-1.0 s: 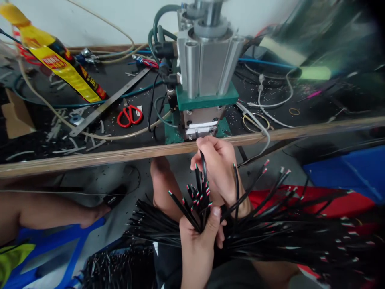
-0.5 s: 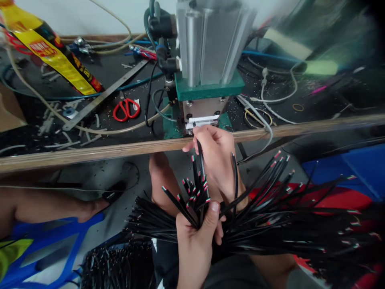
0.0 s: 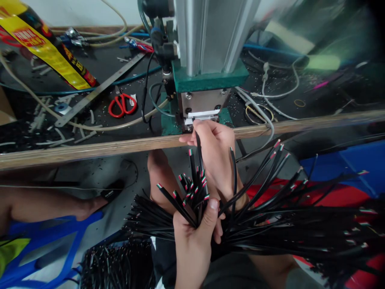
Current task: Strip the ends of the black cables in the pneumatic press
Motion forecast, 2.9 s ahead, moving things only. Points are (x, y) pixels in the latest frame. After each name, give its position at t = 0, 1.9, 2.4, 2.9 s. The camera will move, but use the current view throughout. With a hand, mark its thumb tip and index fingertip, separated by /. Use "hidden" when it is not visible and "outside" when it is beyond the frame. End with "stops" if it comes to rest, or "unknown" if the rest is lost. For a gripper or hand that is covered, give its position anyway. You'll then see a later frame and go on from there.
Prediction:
bundle of black cables: (196, 220) (195, 219) (201, 228) (196, 227)
black cable: (199, 151) (229, 160) hidden hidden
left hand: (214, 196)/(221, 229) (212, 209)/(217, 214) (229, 211)/(225, 221) (226, 205)/(220, 217)
right hand: (194, 119)/(192, 139) (237, 138)/(221, 170) unknown

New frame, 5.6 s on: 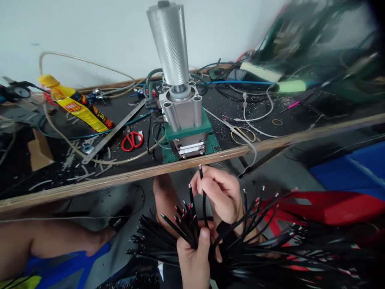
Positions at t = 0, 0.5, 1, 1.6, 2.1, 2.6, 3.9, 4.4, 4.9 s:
bundle of black cables: (194, 241) (196, 241) (196, 238) (196, 230) (194, 229) (194, 229) (193, 240) (191, 240) (194, 243)
black cable: (192, 199) (194, 192) (197, 184) (192, 173) (191, 172) (191, 171) hidden hidden hidden
left hand: (208, 224)/(215, 227) (213, 224)/(218, 242) (217, 220)/(217, 233) (215, 210)/(216, 221) (213, 209)/(214, 219) (212, 209)/(213, 219) (205, 227)/(211, 244) (206, 223)/(213, 237) (211, 225)/(213, 239)

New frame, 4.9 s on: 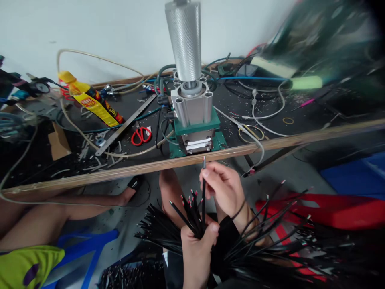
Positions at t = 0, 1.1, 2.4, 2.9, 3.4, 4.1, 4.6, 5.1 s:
bundle of black cables: (199, 233) (200, 222) (201, 231) (197, 230) (199, 230) (200, 229) (204, 227) (198, 234)
black cable: (203, 191) (196, 168) hidden (244, 195) (224, 205) hidden hidden hidden
left hand: (215, 217)/(216, 231) (219, 208)/(218, 223) (218, 217)/(216, 230) (211, 220)/(214, 230) (215, 219)/(216, 229) (219, 226)/(217, 219) (213, 220)/(214, 212) (212, 225)/(207, 228)
right hand: (200, 168)/(201, 183) (185, 144)/(194, 164) unknown

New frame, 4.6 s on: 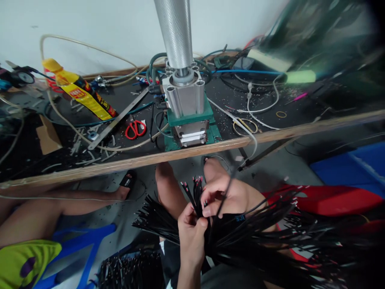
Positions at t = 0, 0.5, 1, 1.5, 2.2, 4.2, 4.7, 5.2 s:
bundle of black cables: (197, 217) (192, 223) (198, 220) (190, 221) (194, 220) (189, 221) (191, 221) (192, 218)
black cable: hidden (204, 200) (217, 186) (202, 183) (199, 168) (206, 178) hidden hidden
black cable: hidden hidden hidden hidden hidden (189, 183) (193, 183) (195, 175)
left hand: (206, 210)/(208, 203) (206, 215)/(201, 218) (215, 213)/(205, 215) (206, 209)/(199, 206) (210, 206)/(207, 211) (203, 208)/(197, 211) (203, 208)/(201, 217) (204, 207)/(203, 202)
right hand: (200, 219)/(204, 214) (197, 191)/(201, 188) (216, 174)/(213, 175) (195, 170)/(201, 183) (187, 141)/(193, 159) (198, 153)/(197, 173) (190, 174)/(197, 178) (188, 157)/(191, 176)

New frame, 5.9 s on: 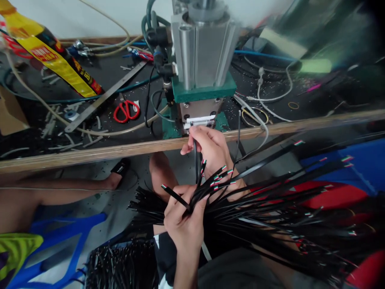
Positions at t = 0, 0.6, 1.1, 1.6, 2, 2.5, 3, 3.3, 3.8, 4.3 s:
bundle of black cables: (190, 209) (191, 208) (189, 209) (185, 205) (186, 214) (184, 209) (183, 209) (185, 210) (185, 203) (185, 201)
black cable: (197, 157) (197, 156) (197, 156) (194, 155) (205, 174) hidden hidden hidden hidden hidden
black cable: hidden hidden hidden hidden hidden hidden (194, 177) (197, 161) (196, 154) (196, 152)
left hand: (202, 191)/(205, 189) (204, 189)/(204, 184) (203, 188)/(203, 183) (198, 190)/(197, 189) (196, 198)/(194, 200) (191, 195)/(197, 204) (191, 193)/(195, 196) (197, 192)/(199, 194) (196, 181)/(202, 188) (196, 180)/(200, 182)
right hand: (185, 124)/(191, 147) (184, 120)/(191, 143) (184, 121)/(193, 143) (187, 123)/(191, 147) (202, 154)/(198, 175) (193, 191)/(197, 188) (185, 176)/(202, 190) (192, 145)/(197, 166) (190, 123)/(193, 146) (189, 123)/(192, 144)

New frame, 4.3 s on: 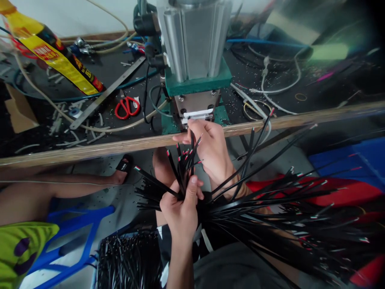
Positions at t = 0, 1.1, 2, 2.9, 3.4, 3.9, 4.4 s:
bundle of black cables: (183, 196) (183, 200) (181, 195) (181, 200) (196, 196) (208, 209) (211, 213)
black cable: (193, 148) (193, 161) (191, 151) (195, 160) hidden hidden hidden
left hand: (194, 175)/(198, 177) (193, 181)/(198, 184) (192, 172)/(194, 173) (191, 181)/(195, 185) (202, 174)/(197, 176) (231, 195)/(224, 192) (232, 195)/(221, 199)
right hand: (186, 118)/(190, 140) (190, 128)/(188, 151) (185, 115)/(189, 137) (194, 140)/(190, 160) unknown

